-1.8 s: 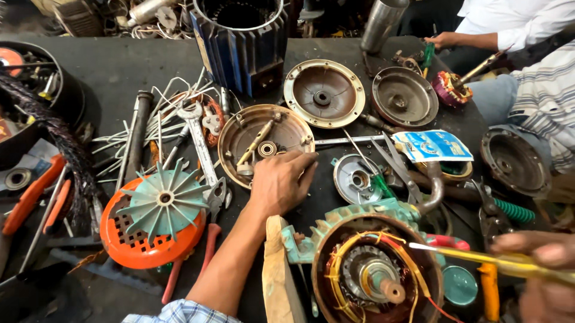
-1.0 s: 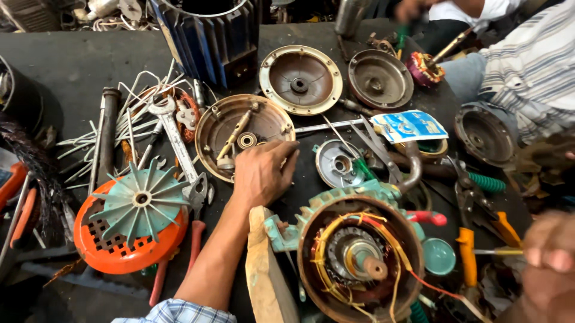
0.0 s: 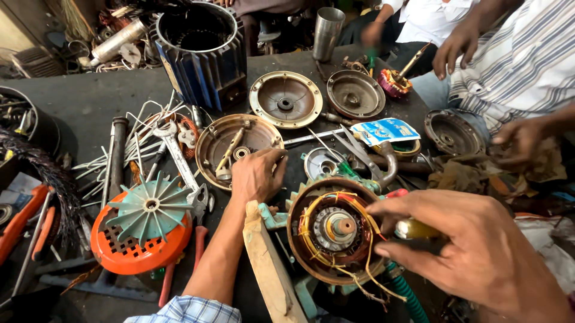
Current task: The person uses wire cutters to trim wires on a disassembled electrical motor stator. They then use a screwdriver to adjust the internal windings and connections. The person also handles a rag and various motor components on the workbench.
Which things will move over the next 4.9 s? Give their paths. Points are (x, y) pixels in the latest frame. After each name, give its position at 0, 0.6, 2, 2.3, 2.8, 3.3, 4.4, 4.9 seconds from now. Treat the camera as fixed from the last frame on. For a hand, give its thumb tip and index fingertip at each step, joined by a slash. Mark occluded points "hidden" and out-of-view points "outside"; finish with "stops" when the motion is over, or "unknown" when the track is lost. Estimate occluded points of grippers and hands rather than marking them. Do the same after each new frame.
yellow-handled screwdriver: (411, 229) (406, 216) (432, 188) (438, 188) (412, 192) (431, 185) (436, 179) (472, 172)
red wire with yellow sleeve: (367, 215) (363, 203) (372, 182) (374, 181) (364, 179) (352, 175) (360, 168) (362, 155)
left hand: (285, 160)/(284, 155) (286, 160)/(284, 157) (285, 161)/(283, 157) (285, 161)/(283, 156) (281, 154)/(281, 148) (284, 148)/(287, 138) (354, 197)/(366, 178) (349, 192)/(363, 178)
right hand: (378, 250)/(373, 204) (387, 226)/(374, 192) (389, 181)/(392, 175) (393, 180)/(394, 174) (364, 196)/(363, 184) (375, 183)/(371, 173) (383, 170)/(376, 162) (444, 190)/(435, 167)

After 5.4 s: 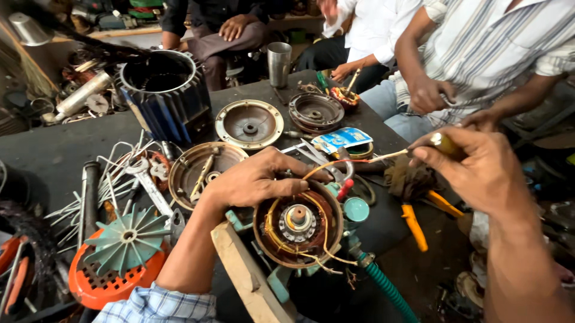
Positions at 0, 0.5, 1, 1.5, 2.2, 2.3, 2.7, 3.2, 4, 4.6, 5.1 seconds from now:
yellow-handled screwdriver: (444, 144) (430, 136) (439, 142) (450, 135) (423, 185) (465, 170) (372, 185) hidden hidden hidden hidden
red wire with yellow sleeve: (328, 165) (333, 168) (330, 165) (328, 165) (331, 169) (331, 167) (325, 166) (325, 182) (311, 180) (326, 168) (358, 144)
left hand: (306, 188)/(322, 177) (305, 188)/(322, 179) (303, 188)/(319, 178) (306, 187)/(322, 177) (305, 187)/(319, 180) (305, 187)/(320, 180) (307, 188)/(325, 176) (290, 199)/(320, 175) (301, 193)/(313, 178) stops
right hand: (419, 155)/(418, 149) (409, 141)/(410, 138) (431, 134)/(422, 127) (418, 137)/(419, 132) (409, 170)/(403, 162) (435, 156)/(437, 150) (366, 189)/(366, 174) (373, 176)/(371, 164) (324, 180)/(319, 170) (348, 165)/(348, 152) (380, 143)/(370, 129)

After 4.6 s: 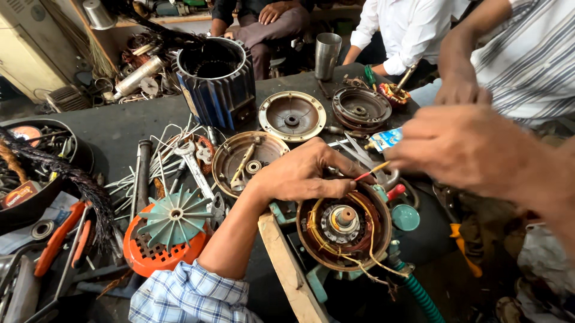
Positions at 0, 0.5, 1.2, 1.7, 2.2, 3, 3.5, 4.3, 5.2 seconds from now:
red wire with yellow sleeve: (379, 167) (417, 144) (419, 122) (347, 111) (328, 118) (330, 120) (331, 123) (246, 81) hidden
left hand: (348, 190)/(365, 177) (348, 189)/(364, 176) (351, 188)/(364, 175) (357, 151)/(368, 114) (340, 130)/(353, 124) (341, 131)/(349, 127) (341, 133)/(348, 131) (252, 99)/(253, 71) (354, 191)/(360, 156)
right hand: (403, 166)/(404, 152) (440, 146)/(430, 130) (403, 180)/(402, 166) (371, 157)/(375, 148) (376, 166)/(386, 161) (372, 162)/(376, 164) (389, 162)/(391, 152) (370, 184)/(366, 178) (352, 174)/(354, 164)

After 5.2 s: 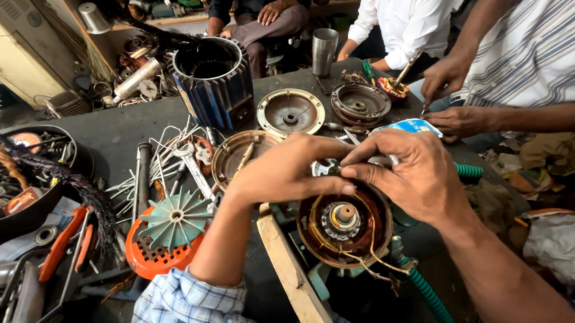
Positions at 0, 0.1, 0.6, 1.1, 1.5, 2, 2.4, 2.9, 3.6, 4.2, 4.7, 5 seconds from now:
yellow lead wire: (372, 249) (372, 249) (372, 249) (376, 245) (372, 240) (374, 226) (377, 220) (381, 207) (377, 214) (385, 211) (401, 217) (399, 212)
left hand: (349, 190)/(355, 154) (356, 181)/(359, 161) (343, 176)/(363, 162) (343, 177)/(363, 163) (340, 176)/(358, 160) (343, 172)/(361, 160) (344, 173)/(361, 160) (344, 173)/(362, 161) (361, 205)/(393, 145) (426, 301)/(401, 258) (416, 262)/(405, 253) (405, 259)/(400, 249)
right hand: (348, 172)/(350, 162) (352, 166)/(352, 154) (403, 292)/(389, 241) (395, 246)/(374, 225) (354, 199)/(353, 176) (380, 193)/(378, 183) (403, 199)/(402, 191) (413, 186)/(412, 184) (406, 209)/(406, 196) (403, 209)/(406, 199) (410, 217)/(413, 206) (409, 216)/(415, 202)

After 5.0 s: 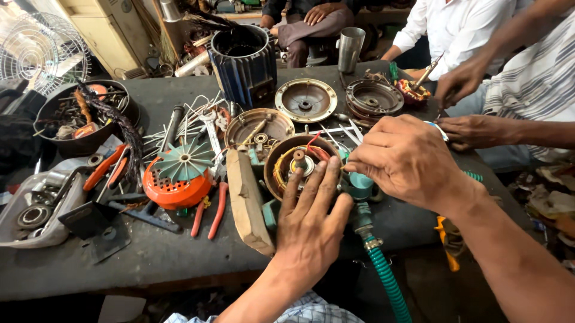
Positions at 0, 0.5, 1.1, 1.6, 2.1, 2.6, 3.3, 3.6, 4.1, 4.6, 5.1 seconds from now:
yellow lead wire: (343, 168) (343, 165) (348, 164) (349, 165) (334, 179) (339, 162) (333, 161) (331, 153) (334, 154) (332, 162) (332, 165)
left hand: (341, 208)/(340, 200) (341, 208)/(338, 198) (345, 207)/(340, 200) (349, 212)/(344, 198) (316, 228)/(316, 158) (329, 150)/(370, 92) (314, 153)/(370, 96) (320, 146)/(377, 98) (325, 138)/(376, 111) (320, 151)/(363, 104) (318, 150)/(361, 108)
right hand: (348, 170)/(356, 160) (348, 167)/(362, 157) (446, 119)/(454, 105) (355, 155)/(361, 146) (345, 154)/(354, 149) (341, 143)/(345, 150) (339, 148)/(339, 150) (342, 147)/(342, 148) (343, 149)/(343, 157) (347, 152)/(343, 152) (342, 156)/(335, 169)

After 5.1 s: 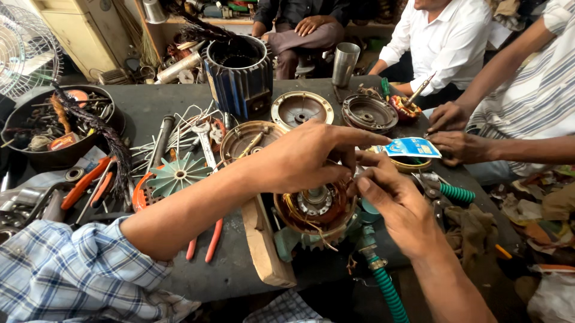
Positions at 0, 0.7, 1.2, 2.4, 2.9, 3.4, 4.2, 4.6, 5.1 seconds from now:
left hand: (343, 177)/(390, 136) (343, 176)/(396, 129) (343, 168)/(399, 118) (351, 178)/(396, 127) (353, 179)/(399, 127) (349, 175)/(388, 125) (340, 174)/(387, 123) (346, 176)/(388, 124) (357, 180)/(397, 132)
right hand: (365, 182)/(353, 193) (361, 178)/(373, 171) (363, 178)/(359, 174) (354, 181)/(366, 170) (365, 173)/(356, 182) (360, 182)/(361, 176) (358, 178)/(378, 160) (371, 173)/(364, 172) (361, 176)/(358, 179)

